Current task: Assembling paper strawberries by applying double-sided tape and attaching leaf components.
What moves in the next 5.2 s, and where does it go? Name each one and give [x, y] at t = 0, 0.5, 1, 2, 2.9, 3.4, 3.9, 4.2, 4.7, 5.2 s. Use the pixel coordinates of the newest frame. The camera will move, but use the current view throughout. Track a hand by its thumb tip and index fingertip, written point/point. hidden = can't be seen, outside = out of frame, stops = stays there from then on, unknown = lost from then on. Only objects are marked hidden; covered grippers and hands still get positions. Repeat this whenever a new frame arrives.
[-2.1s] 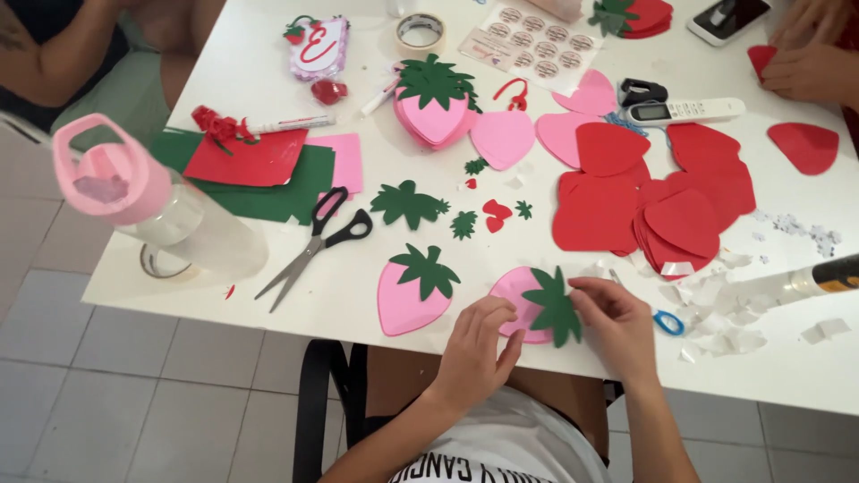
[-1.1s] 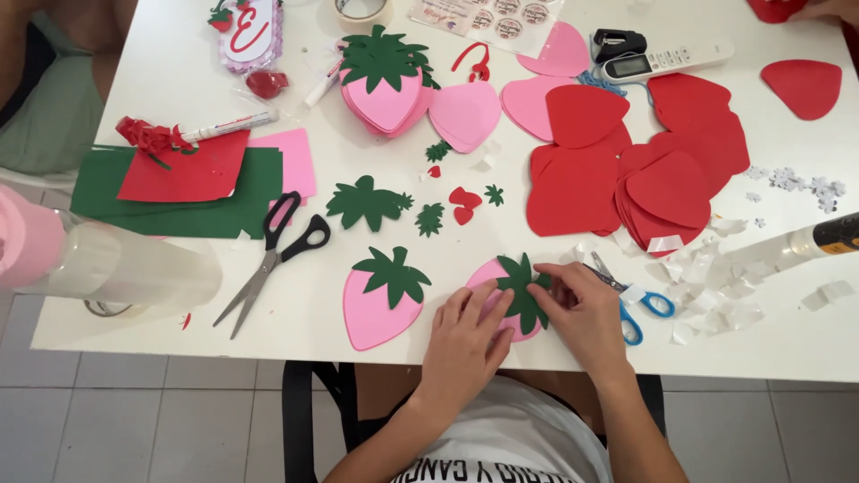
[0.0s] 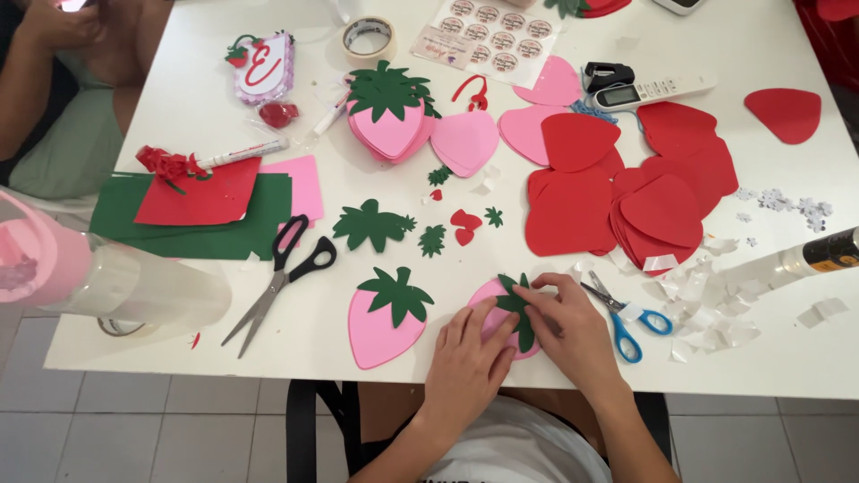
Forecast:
green paper leaf top: [518, 307] [515, 298] [521, 308] [523, 336] [517, 336] [511, 371] [500, 403] [514, 363] [487, 372] [492, 387]
thick pink paper strawberry body: [494, 311] [490, 308] [494, 309] [495, 346] [489, 347] [483, 370] [458, 389] [486, 354] [450, 362] [454, 374]
left hand: [512, 344]/[515, 317] [511, 343]/[512, 314] [515, 345]/[516, 315] [463, 396]/[481, 382] [490, 368]/[511, 344] [482, 382]/[504, 361] [480, 419]/[486, 416] [453, 377]/[447, 342] [467, 377]/[455, 355] [475, 386]/[463, 367]
right hand: [531, 308]/[515, 289] [529, 310]/[506, 281] [545, 350]/[540, 336] [593, 346]/[607, 324] [513, 355]/[511, 296] [572, 343]/[576, 295] [598, 352]/[584, 334] [522, 366]/[535, 319] [509, 367]/[519, 345] [521, 358]/[518, 364]

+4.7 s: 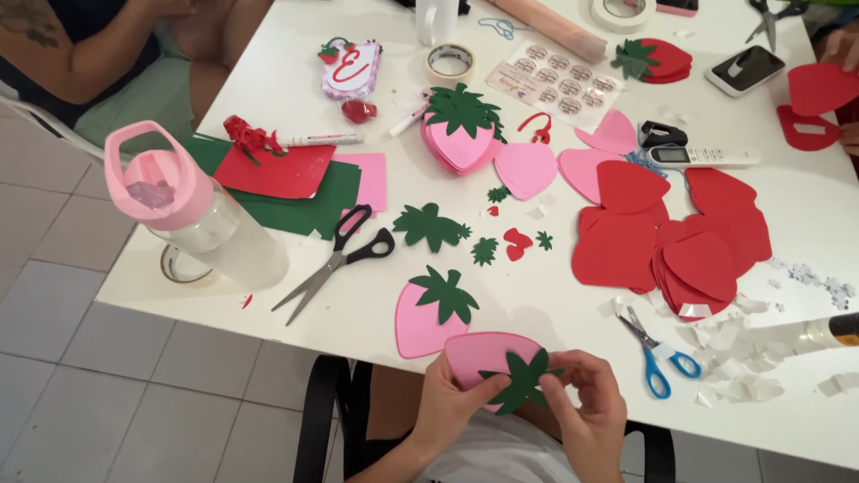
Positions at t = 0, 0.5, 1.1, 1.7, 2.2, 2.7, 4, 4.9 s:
green paper leaf top: [522, 380] [526, 394] [527, 402] [517, 377] [395, 297] [385, 296] stops
thick pink paper strawberry body: [489, 364] [492, 375] [492, 380] [480, 359] [386, 319] [381, 324] stops
small blue-handled scissors: [652, 347] [652, 347] [652, 347] [652, 347] [652, 347] [652, 347] [598, 371] [589, 376]
left hand: [509, 378]/[495, 357] [514, 388]/[500, 371] [513, 394]/[501, 372] [491, 369]/[485, 350] [413, 370]/[369, 311] [368, 370]/[365, 369] [607, 418]/[601, 402] [591, 409]/[566, 416]
right hand: [548, 377]/[559, 358] [563, 369]/[560, 375] [569, 368]/[564, 375] [663, 375]/[651, 382] [675, 367]/[681, 367] [629, 380]/[632, 387] [708, 358]/[725, 340] [604, 364]/[605, 330]

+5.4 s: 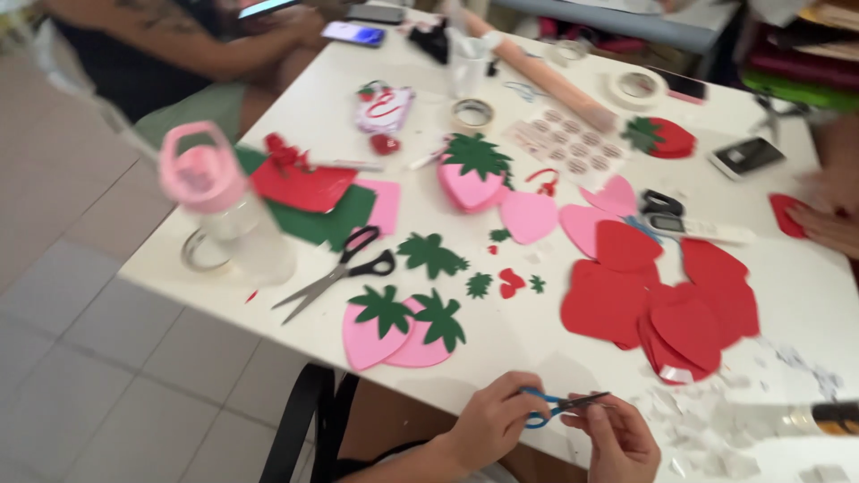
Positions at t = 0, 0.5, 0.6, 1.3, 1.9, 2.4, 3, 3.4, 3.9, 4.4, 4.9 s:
small blue-handled scissors: [560, 405] [532, 401] [533, 404] [537, 399] [532, 390] [530, 396] [529, 400] [529, 399] [526, 394] stops
left hand: [530, 400]/[545, 415] [533, 397]/[550, 400] [544, 411]/[548, 402] [542, 394]/[540, 410] [533, 390]/[539, 413] [534, 387]/[537, 420] [534, 394]/[529, 426] [535, 396]/[530, 424] [531, 388]/[530, 416] stops
right hand: [595, 409]/[597, 399] [565, 407]/[566, 407] [564, 407]/[563, 410] [579, 408]/[567, 400] [569, 403]/[560, 395] [574, 412]/[559, 406] [564, 409]/[557, 418] [561, 405]/[556, 415] [560, 404]/[553, 405] [559, 396]/[558, 408] [558, 397]/[557, 402]

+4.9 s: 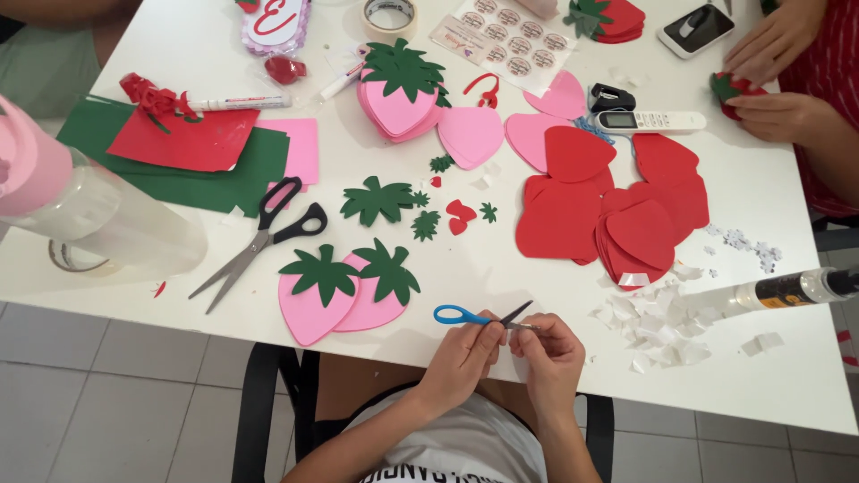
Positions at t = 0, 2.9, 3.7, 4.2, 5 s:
small blue-handled scissors: [493, 322] [506, 311] [500, 327] [500, 326] [506, 332]
left hand: [495, 324]/[500, 350] [512, 316]/[511, 342] [505, 327]/[503, 357] [503, 327]/[502, 357] [512, 336]/[502, 362]
right hand: [523, 329]/[522, 334] [583, 319]/[590, 318] [547, 342]/[537, 336] [544, 338]/[534, 334] [535, 340]/[540, 351]

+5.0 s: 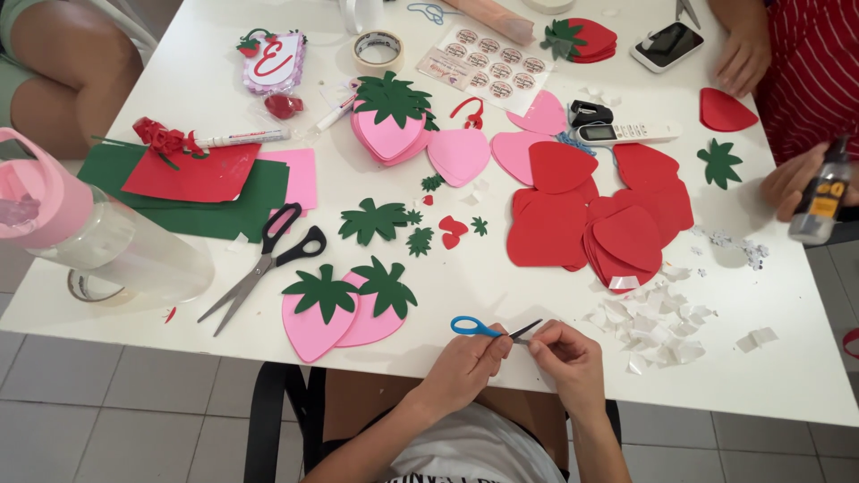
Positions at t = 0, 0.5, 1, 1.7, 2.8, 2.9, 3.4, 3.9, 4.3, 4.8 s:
right hand: [530, 342]/[535, 353] [523, 343]/[536, 354] [537, 341]/[530, 346] [531, 344]/[536, 352] [529, 335]/[527, 343] [533, 335]/[529, 341] [527, 335]/[526, 340] [592, 333]/[574, 328] [581, 330]/[581, 334] [547, 331]/[538, 342]

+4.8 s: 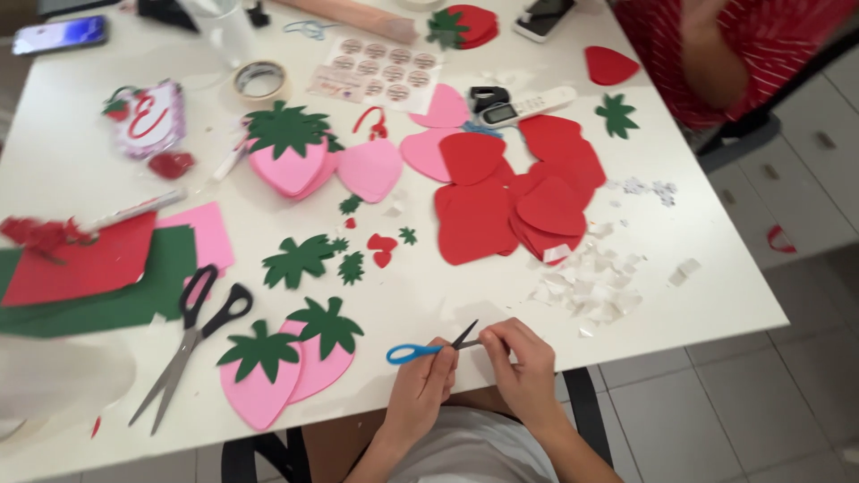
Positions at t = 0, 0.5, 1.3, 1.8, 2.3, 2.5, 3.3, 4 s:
small blue-handled scissors: [444, 349] [435, 341] [451, 349] [558, 299] [544, 303] stops
flat pink paper strawberry cutout: [423, 153] [423, 153] [423, 153] [423, 153] [423, 153] [423, 153] [425, 149] [409, 329]
left hand: [449, 345]/[449, 376] [444, 349]/[465, 343] [453, 358]/[474, 353] [469, 368]/[478, 358] [478, 377]/[472, 376] [471, 374]/[475, 372] [457, 372]/[463, 371] [427, 364]/[418, 345]
right hand: [487, 332]/[483, 344] [512, 323]/[481, 301] [539, 323]/[531, 301] [584, 281]/[579, 280] [517, 234]/[523, 241] [448, 174]/[447, 171] [434, 145]/[438, 151] [405, 232]/[400, 216]

